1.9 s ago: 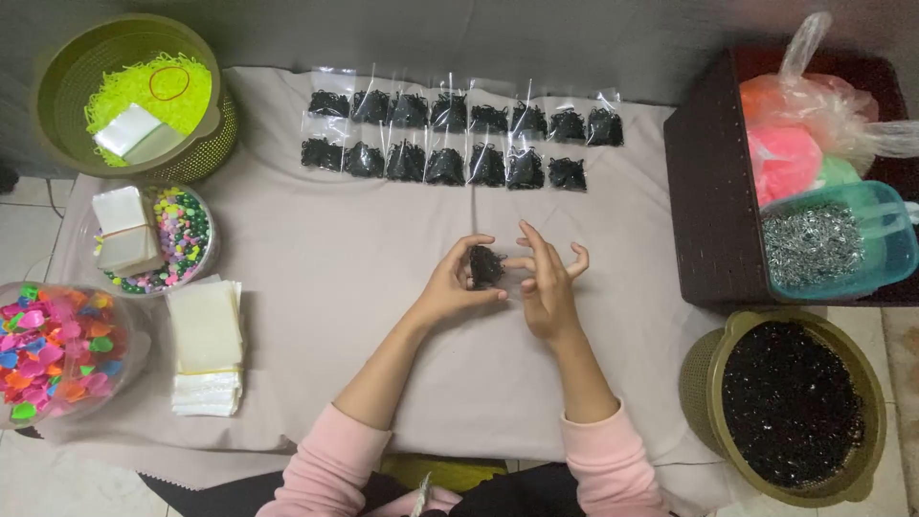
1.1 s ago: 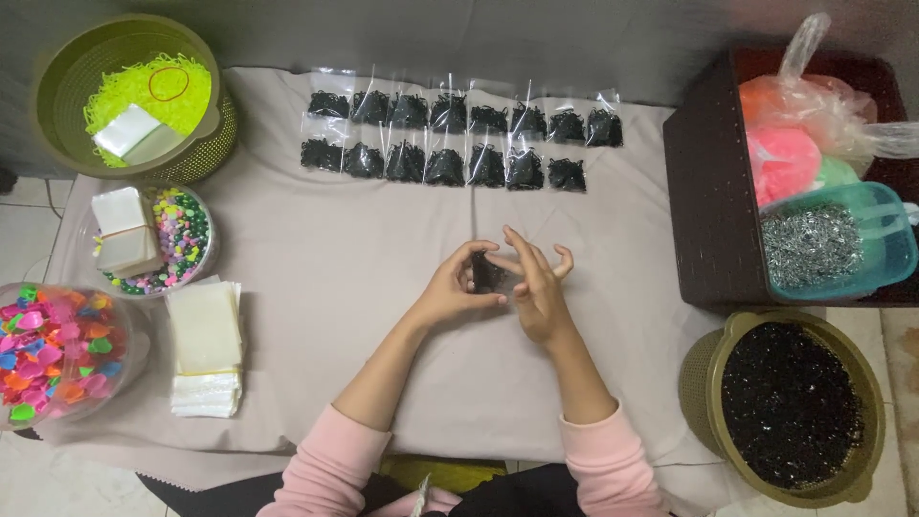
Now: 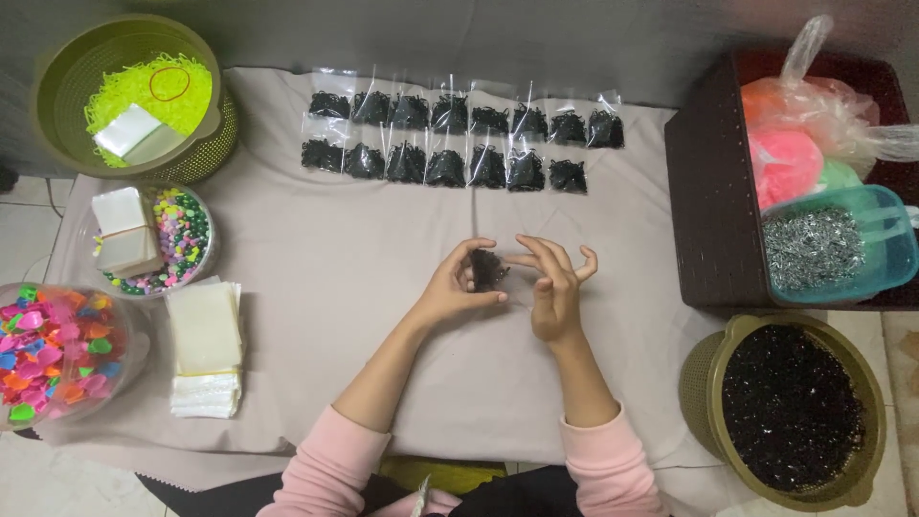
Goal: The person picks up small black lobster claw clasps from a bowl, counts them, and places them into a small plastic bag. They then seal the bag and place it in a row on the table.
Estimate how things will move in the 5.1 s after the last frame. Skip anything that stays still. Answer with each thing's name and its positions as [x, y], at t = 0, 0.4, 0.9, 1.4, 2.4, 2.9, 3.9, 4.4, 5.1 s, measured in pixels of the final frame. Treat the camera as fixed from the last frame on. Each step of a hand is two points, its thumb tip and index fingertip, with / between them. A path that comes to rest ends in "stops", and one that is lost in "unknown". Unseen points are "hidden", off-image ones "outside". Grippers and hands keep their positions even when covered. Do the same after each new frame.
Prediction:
small clear plastic bag of black clasps: [485, 269] [485, 268] [473, 251] [470, 251] [477, 251] [482, 254] [491, 260] stops
pinch of black clasps: hidden hidden hidden hidden [733, 288] [517, 246] [504, 257] hidden hidden
left hand: [503, 302]/[495, 245] [504, 300]/[494, 245] [461, 270]/[461, 227] [457, 269]/[458, 227] [465, 263]/[465, 227] [475, 260]/[474, 230] [479, 264]/[480, 236] stops
right hand: [547, 282]/[515, 238] [547, 291]/[513, 247] [771, 368]/[807, 356] [726, 390]/[738, 389] [725, 290]/[756, 279] [526, 252]/[528, 240] [527, 262]/[509, 249] [523, 248]/[527, 246] [530, 255]/[502, 256]

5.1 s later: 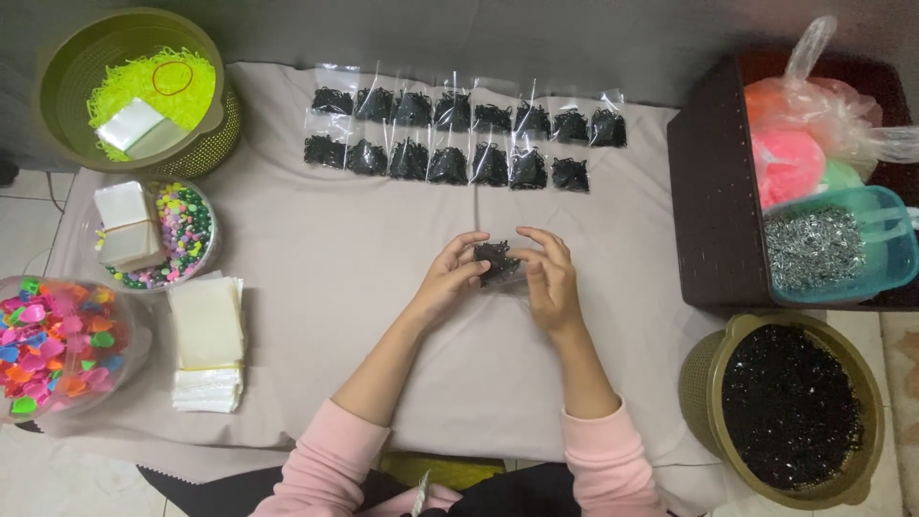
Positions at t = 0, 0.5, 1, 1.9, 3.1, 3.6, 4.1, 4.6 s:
small clear plastic bag of black clasps: [495, 263] [496, 263] [495, 265] [496, 266] [475, 253] [469, 245] [476, 254] [482, 257]
pinch of black clasps: hidden hidden hidden hidden hidden hidden [598, 273] [503, 248]
left hand: [486, 264]/[487, 237] [488, 268]/[490, 239] [488, 269]/[490, 241] [488, 269]/[490, 242] [483, 283]/[473, 223] [480, 269]/[467, 223] [493, 283]/[473, 228] [498, 289]/[484, 233]
right hand: [536, 258]/[508, 258] [527, 258]/[513, 261] [530, 257]/[506, 264] [539, 260]/[500, 251] [719, 393]/[754, 375] [763, 390]/[770, 384] [603, 282]/[616, 271] [515, 251]/[506, 221]

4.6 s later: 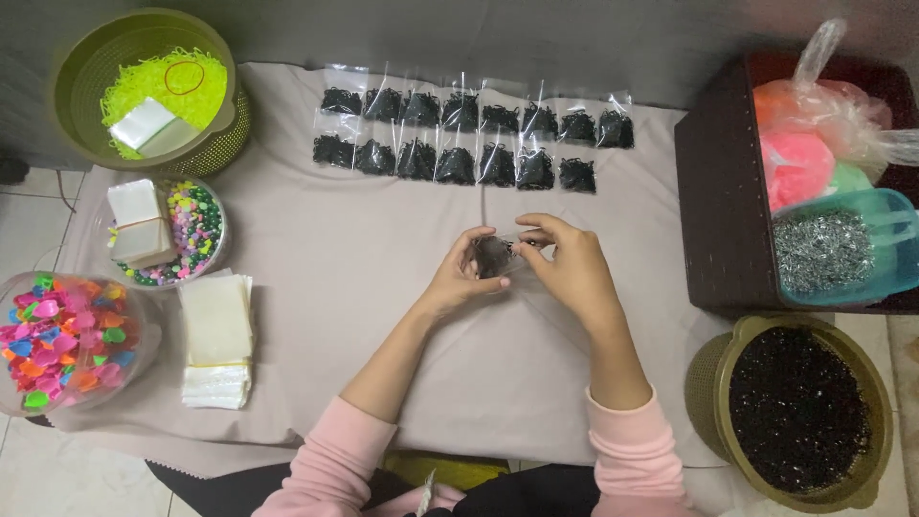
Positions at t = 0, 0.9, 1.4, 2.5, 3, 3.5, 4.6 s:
left hand: [507, 288]/[494, 231] [502, 262]/[498, 227] stops
right hand: [526, 249]/[517, 219] [558, 239]/[539, 255] [561, 237]/[535, 264] [542, 242]/[518, 251] [531, 253]/[528, 269] [550, 238]/[517, 230] [562, 240]/[529, 264]

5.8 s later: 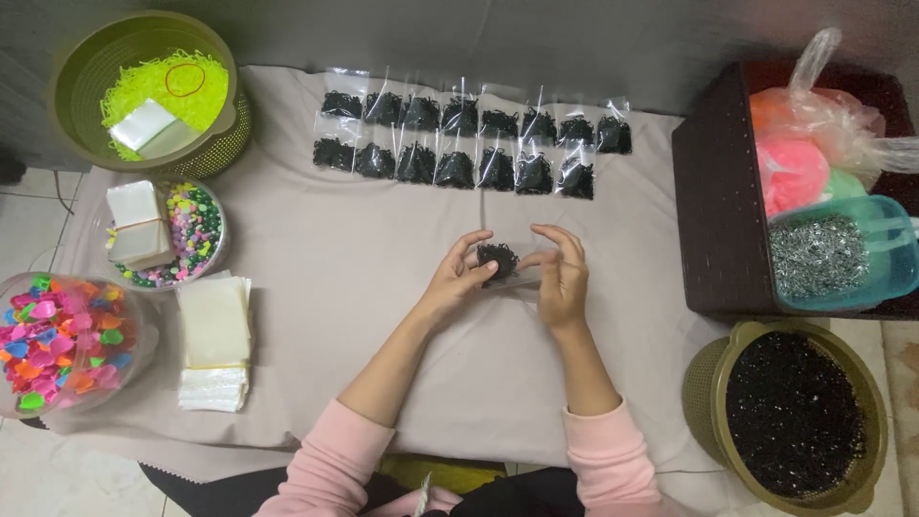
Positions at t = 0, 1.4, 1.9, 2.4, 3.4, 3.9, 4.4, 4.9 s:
small clear plastic bag of black clasps: [497, 263] [496, 266] [496, 268] [497, 267] [495, 280] stops
left hand: [496, 266]/[491, 232] [496, 271]/[488, 246] [496, 273]/[487, 250] [497, 272]/[475, 239] [496, 263]/[494, 258] [495, 267]/[487, 239] [493, 270]/[487, 250] [496, 269]/[485, 248]
right hand: [553, 247]/[519, 269] [552, 251]/[516, 281] [546, 253]/[519, 281] [510, 256]/[513, 250] [502, 262]/[500, 249] [503, 267]/[507, 250] [501, 270]/[501, 255] [498, 273]/[499, 256]

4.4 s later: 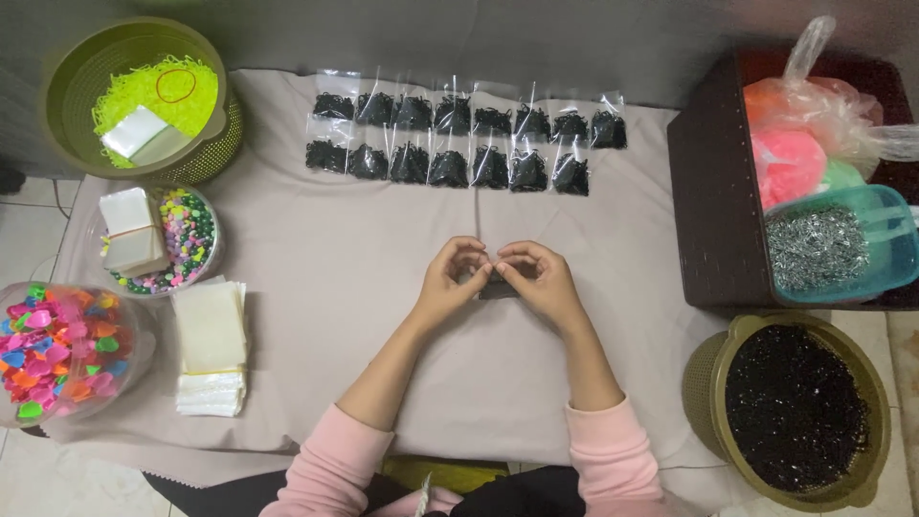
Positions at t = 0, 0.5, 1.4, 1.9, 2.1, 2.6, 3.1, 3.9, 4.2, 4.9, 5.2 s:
right hand: [498, 269]/[498, 253] [494, 272]/[495, 255] [501, 261]/[501, 254] [509, 263]/[506, 256] [508, 264]/[506, 258] [502, 270]/[503, 260] [506, 275]/[506, 264] [501, 276]/[501, 262] [505, 270]/[503, 260] [518, 262]/[504, 242] [500, 271]/[498, 257]

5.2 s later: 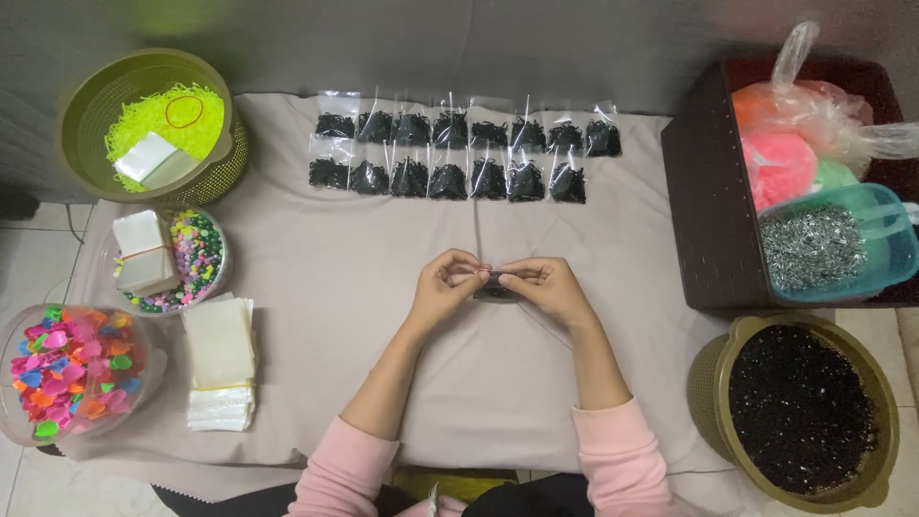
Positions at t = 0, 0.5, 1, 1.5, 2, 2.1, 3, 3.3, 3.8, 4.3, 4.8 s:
small clear plastic bag of black clasps: [495, 287] [497, 293] [492, 283] [593, 211] [610, 190] stops
right hand: [500, 280]/[498, 267] [500, 279]/[500, 272] [489, 300]/[492, 263] [594, 213]/[621, 194] [616, 191]/[630, 182] [613, 192]/[629, 185] [594, 201]/[613, 186] [593, 200]/[617, 181] [563, 209]/[563, 191] [566, 208]/[566, 190] [526, 227]/[519, 207]

